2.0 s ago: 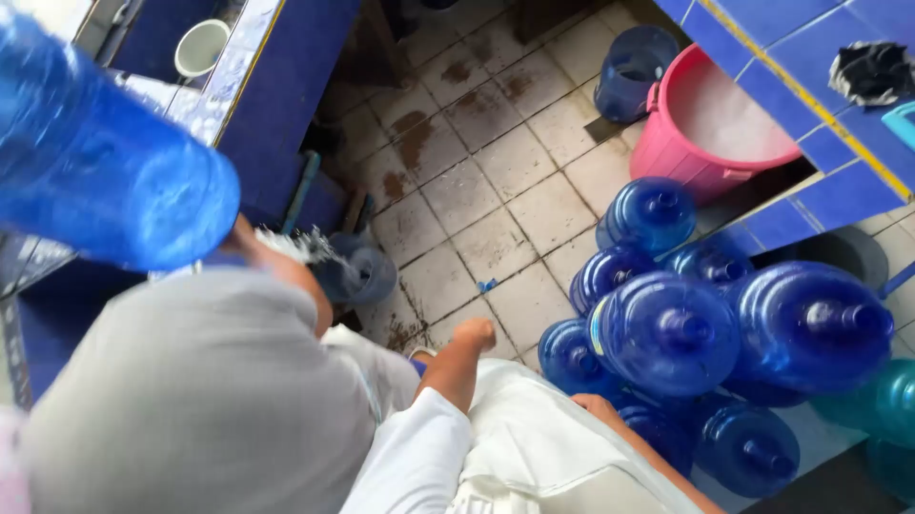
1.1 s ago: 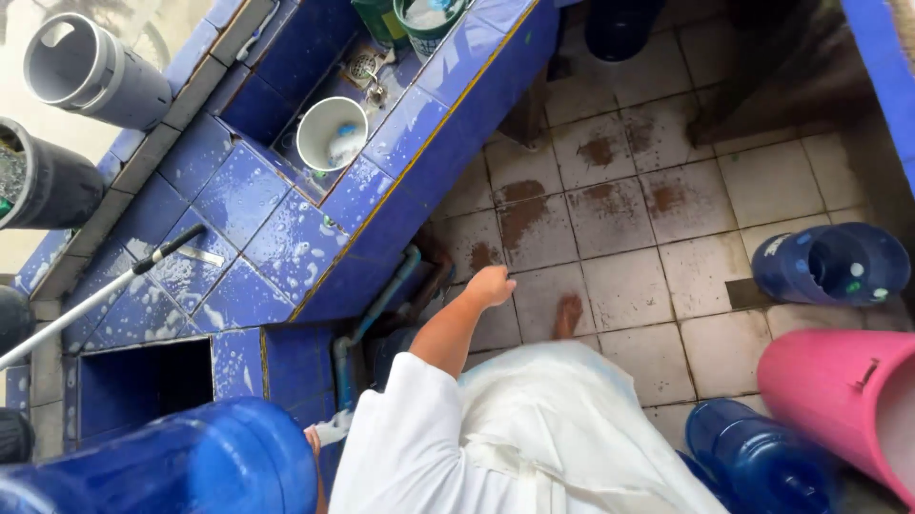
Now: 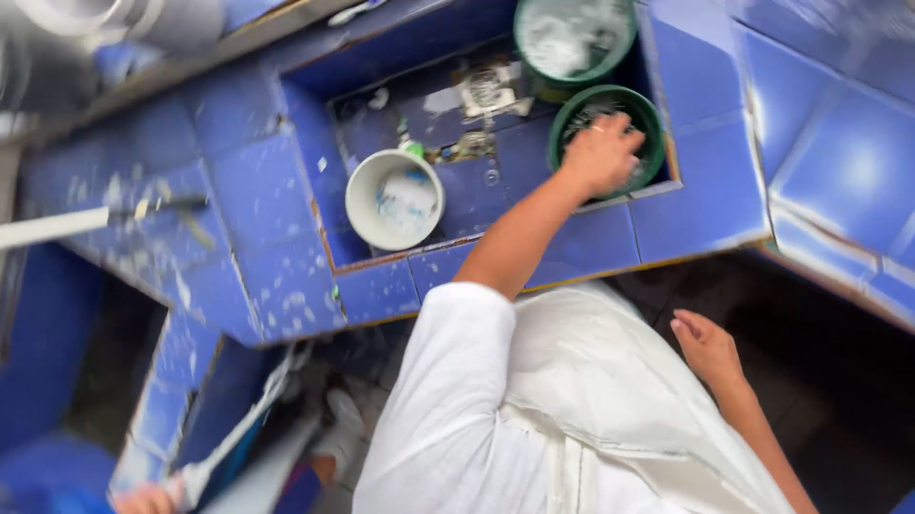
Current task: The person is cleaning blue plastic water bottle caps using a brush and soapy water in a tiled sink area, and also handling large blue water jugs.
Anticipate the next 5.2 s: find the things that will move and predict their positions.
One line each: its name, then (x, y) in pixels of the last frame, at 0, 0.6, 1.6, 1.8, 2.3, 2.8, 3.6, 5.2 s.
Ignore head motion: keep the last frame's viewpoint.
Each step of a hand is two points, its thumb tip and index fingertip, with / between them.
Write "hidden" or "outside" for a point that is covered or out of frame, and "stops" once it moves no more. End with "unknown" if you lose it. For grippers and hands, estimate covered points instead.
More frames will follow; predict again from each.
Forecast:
blue bottle cap: hidden hidden (356, 194) (336, 199) (333, 207) (323, 233) (310, 237) (289, 248)
left hand: (634, 161)/(638, 139) (437, 207)/(430, 198) (350, 200)/(347, 194) (333, 197)/(330, 195) (311, 202)/(330, 182) (305, 225)/(322, 204) (291, 227)/(310, 211) (269, 235)/(289, 223)
right hand: (676, 324)/(677, 313) (520, 239)/(512, 228) (395, 205)/(405, 202) (386, 200)/(402, 197) (380, 187)/(402, 175) (407, 212)/(407, 184) (418, 193)/(418, 187) unknown

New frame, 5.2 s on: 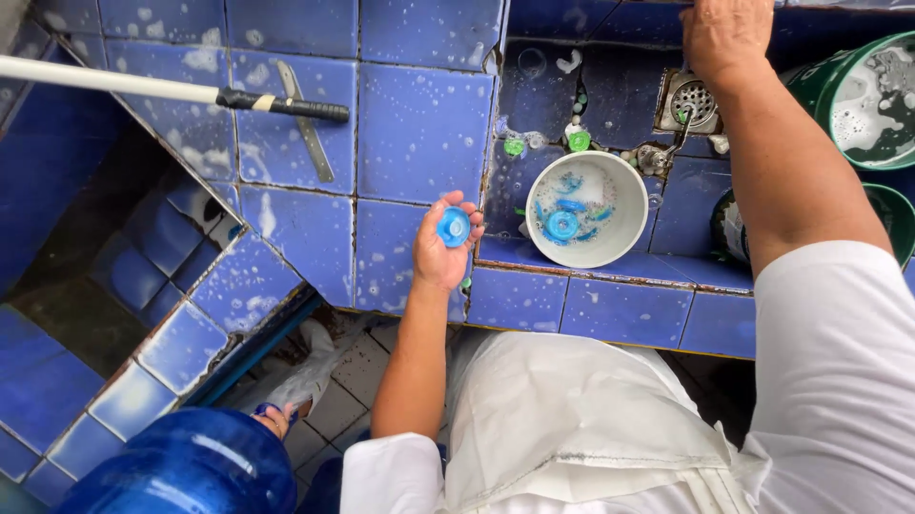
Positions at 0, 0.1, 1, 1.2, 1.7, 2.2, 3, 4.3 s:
blue bottle cap: (455, 227) (452, 233) (588, 219) (672, 274) (800, 372) (798, 381) (793, 397) (551, 259)
white and blue toothbrush: hidden hidden (592, 223) (675, 264) (736, 331) (764, 366) (763, 342) (587, 274)
left hand: (440, 205)/(460, 196) (438, 213)/(458, 203) (613, 227)/(619, 211) (694, 243)/(707, 265) (811, 355)/(829, 357) (802, 391)/(755, 431) (796, 379)/(816, 379) (545, 238)/(563, 244)

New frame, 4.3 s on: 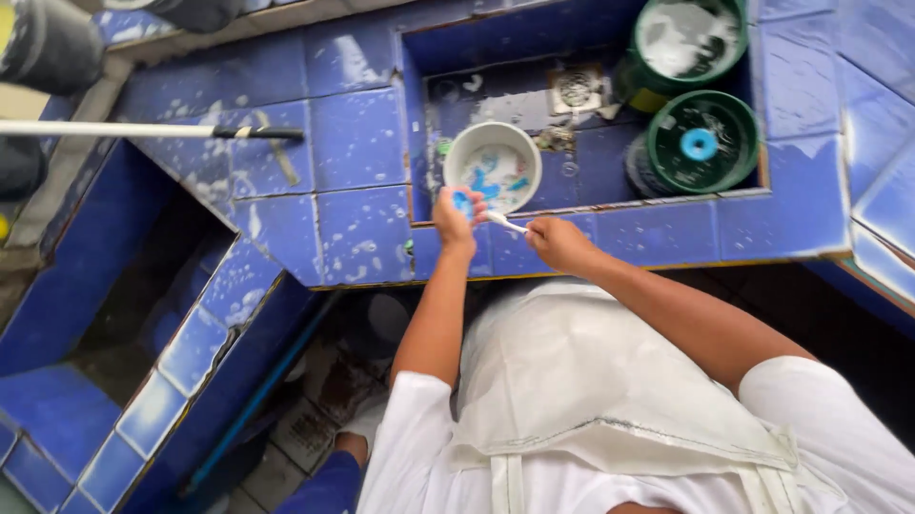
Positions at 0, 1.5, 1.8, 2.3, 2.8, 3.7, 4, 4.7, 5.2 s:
blue bottle cap: (462, 204) (393, 252) (408, 228) (444, 221) hidden hidden (604, 123) (716, 16) (716, 16)
white and blue toothbrush: (508, 224) (356, 144) stops
red scrub brush with white bristles: hidden (479, 183) (481, 175) (471, 157) (487, 149) (598, 106) (619, 217) (818, 194) (488, 152)
left hand: (450, 185)/(469, 191) (370, 236)/(378, 238) (380, 209)/(392, 204) (424, 202)/(437, 196) (479, 130)/(508, 132) (564, 120)/(575, 122) (604, 86)/(622, 100) (503, 184)/(501, 182) (434, 150)/(429, 146)
right hand: (528, 237)/(531, 243) (486, 167)/(499, 171) (475, 176)/(493, 184) (486, 182)/(493, 151) (478, 175)/(484, 143) (596, 127)/(592, 117) (608, 236)/(622, 204) (782, 247)/(819, 202) (500, 170)/(503, 160)

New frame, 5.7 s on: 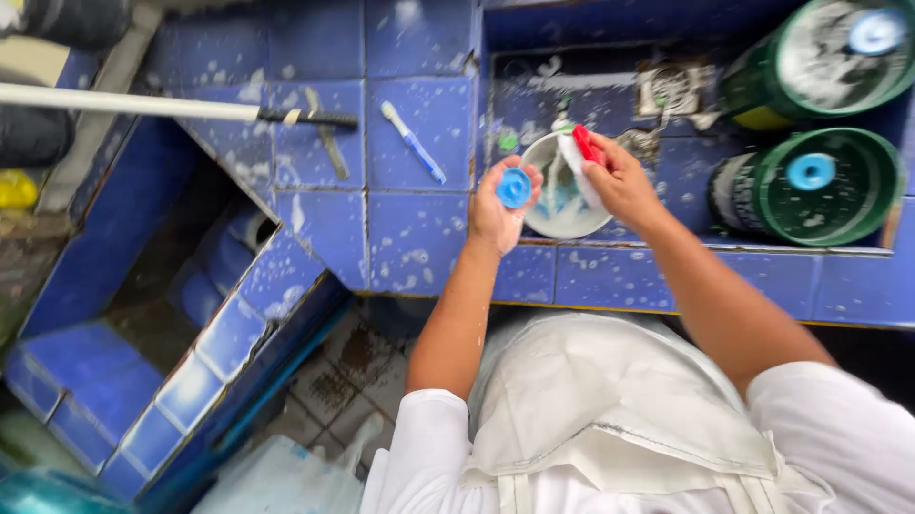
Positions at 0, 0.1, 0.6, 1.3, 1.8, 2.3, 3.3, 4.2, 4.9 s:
blue bottle cap: (513, 187) hidden hidden hidden (456, 155) (448, 166) (698, 176) (670, 200) (648, 181)
white and blue toothbrush: (413, 141) (413, 141) (413, 141) (413, 141) (413, 141) (448, 134) (785, 242) (728, 260) (749, 251)
red scrub brush with white bristles: (582, 154) (559, 165) (634, 161) (663, 151) (572, 171) (542, 192) (580, 201) stops
left hand: (500, 168)/(518, 159) (555, 145)/(562, 148) (626, 118)/(638, 126) (641, 127)/(647, 137) (469, 144)/(455, 148) (472, 173)/(456, 169) (737, 148)/(775, 165) (691, 186)/(710, 199) (723, 207)/(735, 215)
right hand: (584, 164)/(583, 131) (585, 185)/(586, 153) (623, 179)/(630, 151) (641, 172)/(655, 144) (560, 190)/(581, 159) (545, 195)/(544, 182) (765, 248)/(756, 253) (716, 252)/(719, 252) (738, 247)/(745, 254)

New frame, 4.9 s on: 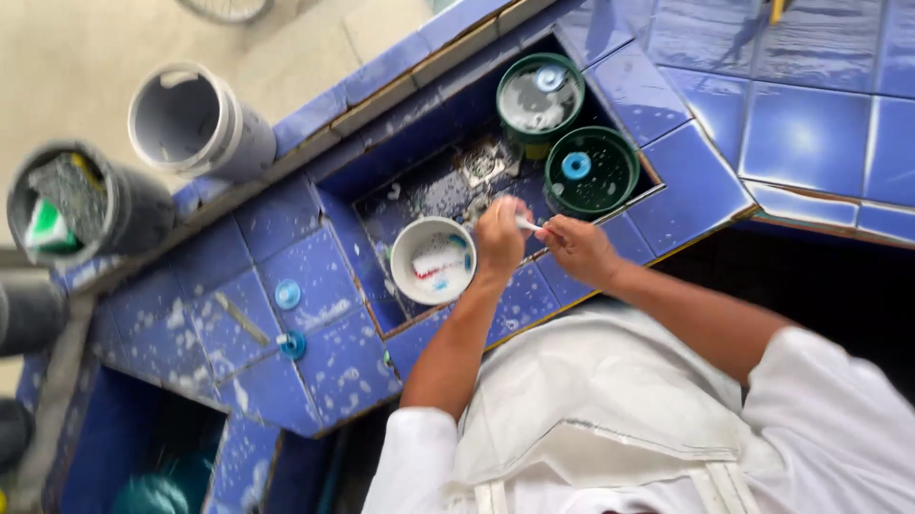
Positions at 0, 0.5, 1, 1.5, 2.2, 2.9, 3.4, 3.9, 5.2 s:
blue bottle cap: (497, 222) (494, 220) (528, 87) stops
blue bottle cap: hidden hidden hidden hidden (498, 191) (493, 232) (490, 261) hidden (352, 380)
white and blue toothbrush: (533, 228) (554, 240) (737, 277) (687, 257) (510, 206) hidden hidden hidden (274, 254)
left hand: (512, 211)/(520, 212) (476, 195)/(494, 195) (431, 237)/(426, 239) (466, 240)/(458, 237) (483, 177)/(509, 178) (506, 254)/(498, 273) (471, 270)/(487, 247) (515, 299)/(539, 321) (337, 376)/(347, 356)
right hand: (539, 230)/(549, 232) (567, 250)/(581, 253) (729, 303)/(731, 312) (679, 276)/(681, 280) (526, 212)/(533, 220) (515, 274)/(521, 275) (535, 281)/(552, 277) (539, 273)/(538, 278) (376, 261)/(378, 252)

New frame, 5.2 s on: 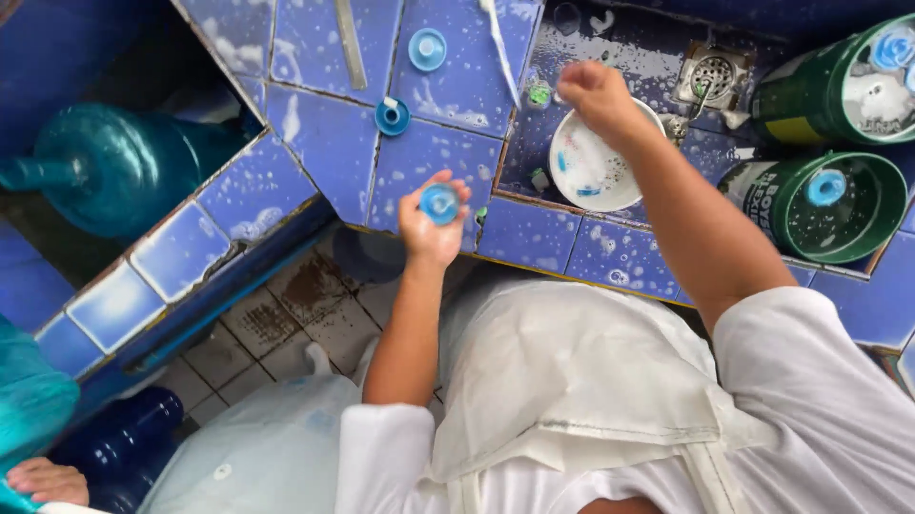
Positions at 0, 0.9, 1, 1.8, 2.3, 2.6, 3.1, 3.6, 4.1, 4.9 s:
blue bottle cap: (439, 203) (514, 155) (541, 155) (627, 131) (668, 186) (681, 199) (706, 200) (707, 208) (735, 257) (551, 164)
red scrub brush with white bristles: hidden (597, 143) (599, 139) (593, 184) (601, 142) stops
left hand: (429, 187)/(450, 173) (509, 133)/(517, 128) (537, 130)/(549, 125) (627, 92)/(650, 103) (669, 198)/(686, 163) (676, 197)/(697, 172) (697, 216)/(694, 216) (701, 221)/(701, 227) (726, 229)/(726, 234) (564, 164)/(561, 141)
right hand: (561, 98)/(564, 87) (594, 158)/(614, 137) (585, 156)/(612, 119) (635, 169)/(624, 149) (681, 176)/(671, 183) (691, 184)/(680, 191) (723, 190)/(711, 199) (719, 199)/(710, 210) (750, 231)/(744, 248) (605, 161)/(612, 152)

